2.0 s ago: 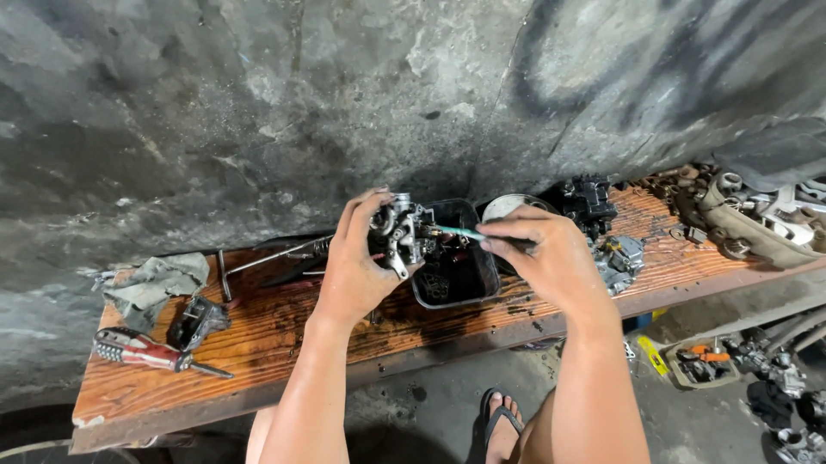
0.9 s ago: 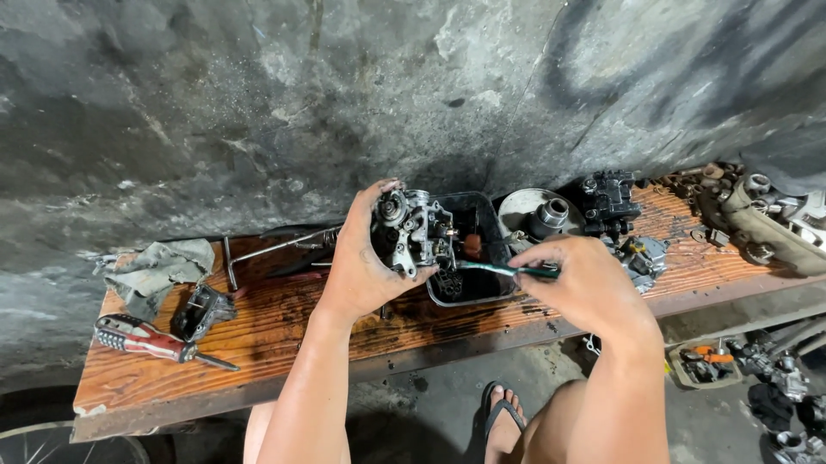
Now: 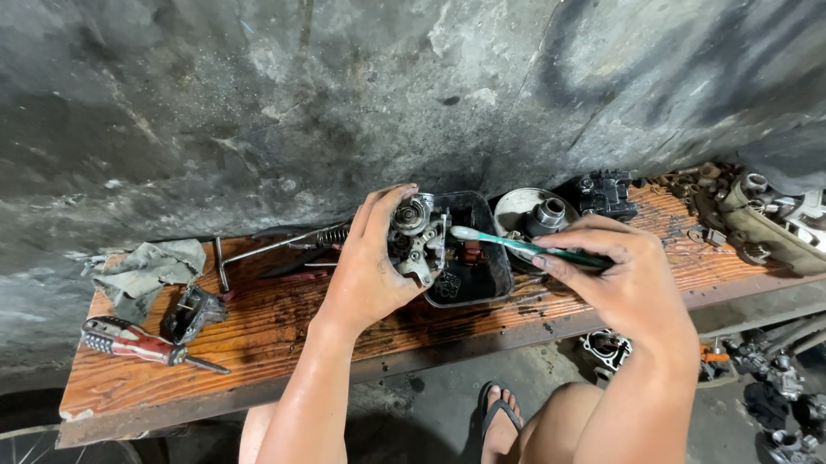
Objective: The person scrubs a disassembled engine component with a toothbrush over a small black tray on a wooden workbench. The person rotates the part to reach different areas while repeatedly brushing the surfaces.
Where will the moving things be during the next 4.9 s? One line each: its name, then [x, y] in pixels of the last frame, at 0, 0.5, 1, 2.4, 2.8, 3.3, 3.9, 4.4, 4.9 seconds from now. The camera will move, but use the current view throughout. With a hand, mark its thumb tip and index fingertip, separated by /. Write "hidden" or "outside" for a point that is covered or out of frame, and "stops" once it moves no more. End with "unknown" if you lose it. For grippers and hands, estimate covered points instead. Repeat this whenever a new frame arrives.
green and white toothbrush: [527, 247] [519, 250] [514, 254] [539, 261] [526, 256] [518, 262] [545, 270] [523, 272] [500, 267]
left hand: [436, 266]/[415, 188] [436, 266]/[410, 188] [442, 266]/[409, 186] [441, 264]/[386, 171] [428, 279]/[420, 183] [430, 279]/[421, 186] [426, 275]/[413, 180] stops
right hand: [541, 265]/[534, 240] [532, 270]/[523, 244] [524, 273]/[514, 247] [553, 279]/[544, 260] [542, 274]/[535, 249] [534, 279]/[522, 256] [553, 285]/[555, 271] [539, 286]/[532, 271] [517, 287]/[508, 264]

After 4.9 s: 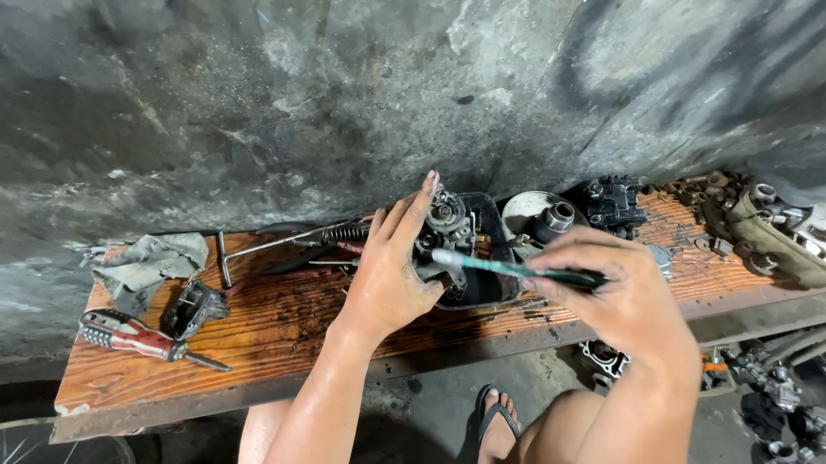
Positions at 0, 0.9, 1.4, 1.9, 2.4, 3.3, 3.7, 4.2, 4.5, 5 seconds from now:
green and white toothbrush: [514, 269] [509, 274] [522, 273] [526, 272] [533, 267] [531, 262] [575, 261] [513, 290] [580, 250] [523, 247]
left hand: [443, 278]/[432, 178] [440, 281]/[426, 176] [452, 276]/[432, 182] [462, 283]/[422, 181] [459, 276]/[418, 177] [462, 277]/[423, 179] [453, 269]/[402, 171] [456, 275]/[427, 191] [459, 279]/[431, 191] [463, 295]/[437, 198]
right hand: [530, 290]/[522, 267] [523, 290]/[518, 271] [537, 289]/[529, 269] [544, 290]/[533, 272] [550, 287]/[538, 263] [549, 281]/[538, 257] [591, 279]/[587, 261] [521, 300]/[520, 290] [597, 276]/[589, 247] [542, 277]/[535, 250]

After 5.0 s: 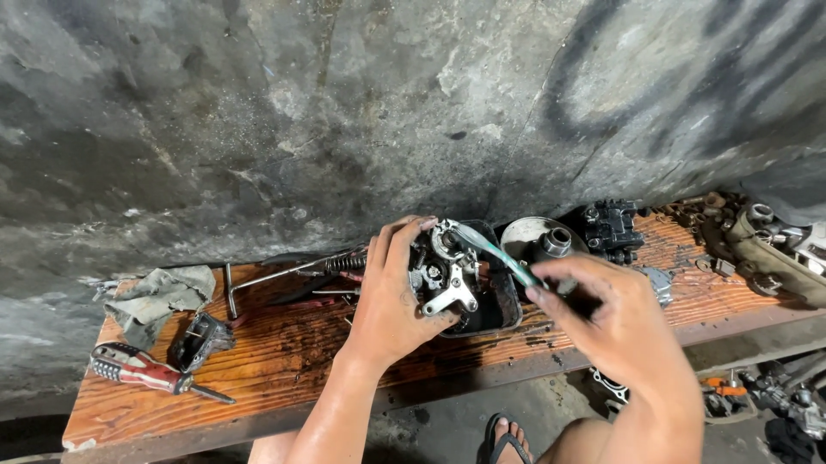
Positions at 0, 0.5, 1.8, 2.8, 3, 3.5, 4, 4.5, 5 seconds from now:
green and white toothbrush: [516, 268] [510, 302] [543, 262] [526, 255] [519, 278] [533, 281] [544, 277] [562, 293] [511, 311]
left hand: [461, 316]/[431, 223] [453, 300]/[439, 225] [455, 307]/[435, 222] [456, 312]/[437, 224] [457, 311]/[438, 228] [454, 309]/[439, 227] [454, 310]/[440, 227] [451, 308]/[433, 223] [460, 289]/[445, 226]
right hand: [535, 297]/[528, 271] [508, 327]/[516, 315] [566, 297]/[552, 266] [539, 280]/[534, 259] [533, 298]/[523, 283] [552, 302]/[537, 283] [559, 297]/[548, 281] [572, 310]/[564, 293] [522, 322]/[518, 309]

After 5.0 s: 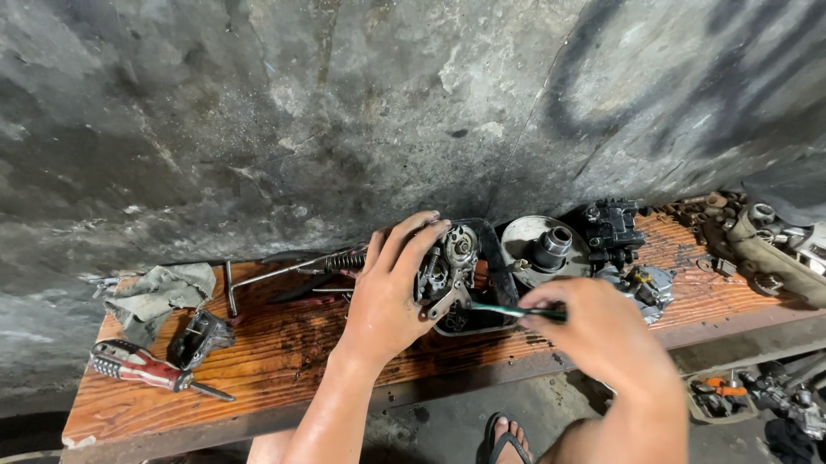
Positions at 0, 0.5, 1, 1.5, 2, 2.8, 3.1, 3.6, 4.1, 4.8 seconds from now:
metal carburetor body: [448, 271] [447, 268] [450, 270] [449, 271] [446, 272] [441, 256] [442, 255] [433, 251] [420, 248] [430, 249]
green and white toothbrush: [511, 311] [520, 267] [518, 256] [513, 251] [560, 275] [561, 294] [496, 284] [489, 297] [558, 310] [552, 299]
left hand: [460, 288]/[445, 225] [458, 313]/[436, 218] [458, 315]/[443, 223] [458, 316]/[437, 225] [453, 321]/[442, 224] [456, 287]/[424, 213] [461, 284]/[421, 211] [468, 274]/[410, 209] [454, 276]/[399, 213] [440, 291]/[402, 222]
right hand: [522, 322]/[518, 308] [539, 286]/[525, 259] [532, 278]/[523, 251] [532, 277]/[521, 247] [574, 297]/[566, 271] [575, 320]/[564, 296] [512, 306]/[506, 290] [504, 325]/[497, 310] [572, 327]/[566, 314] [570, 323]/[558, 297]

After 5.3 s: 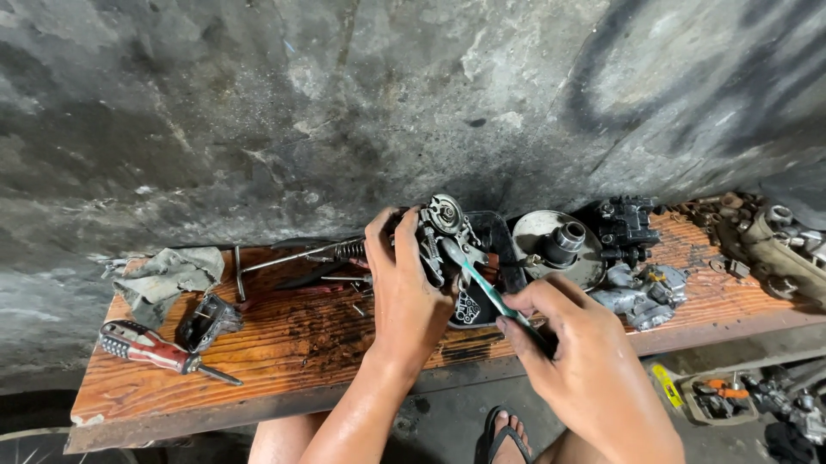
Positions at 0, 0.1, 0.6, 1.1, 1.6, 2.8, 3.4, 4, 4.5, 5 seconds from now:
green and white toothbrush: [494, 298] [491, 292] [483, 306] [488, 305] [494, 305] [520, 300] [539, 279] [512, 295] [511, 282] [511, 278]
left hand: [450, 267]/[415, 210] [456, 265]/[417, 212] [444, 253]/[409, 207] [440, 258]/[407, 207] [444, 258]/[414, 209] [455, 270]/[417, 208] [473, 270]/[420, 209] [459, 277]/[422, 211] [460, 274]/[425, 212] [476, 273]/[427, 212]
right hand: [506, 328]/[510, 321] [498, 317]/[500, 310] [493, 341]/[497, 331] [501, 340]/[506, 328] [506, 341]/[509, 326] [534, 309]/[528, 298] [559, 306]/[545, 280] [533, 314]/[517, 294] [530, 306]/[521, 281] [530, 300]/[520, 282]

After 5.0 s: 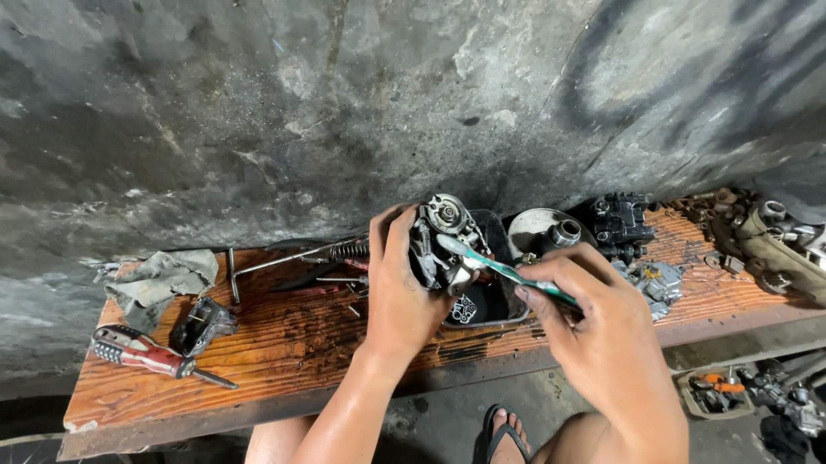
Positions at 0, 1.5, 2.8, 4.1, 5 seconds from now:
metal carburetor body: [444, 242] [432, 246] [426, 238] stops
green and white toothbrush: [510, 273] [559, 242] [560, 277] [515, 267] [511, 264]
left hand: [474, 268]/[425, 208] [461, 285]/[401, 212] [427, 244]/[395, 214] [415, 234]/[381, 223] [402, 242]/[381, 225]
right hand: [529, 295]/[519, 277] [568, 265]/[562, 243] [571, 301]/[566, 275] [530, 301]/[518, 272] [523, 295]/[515, 261]

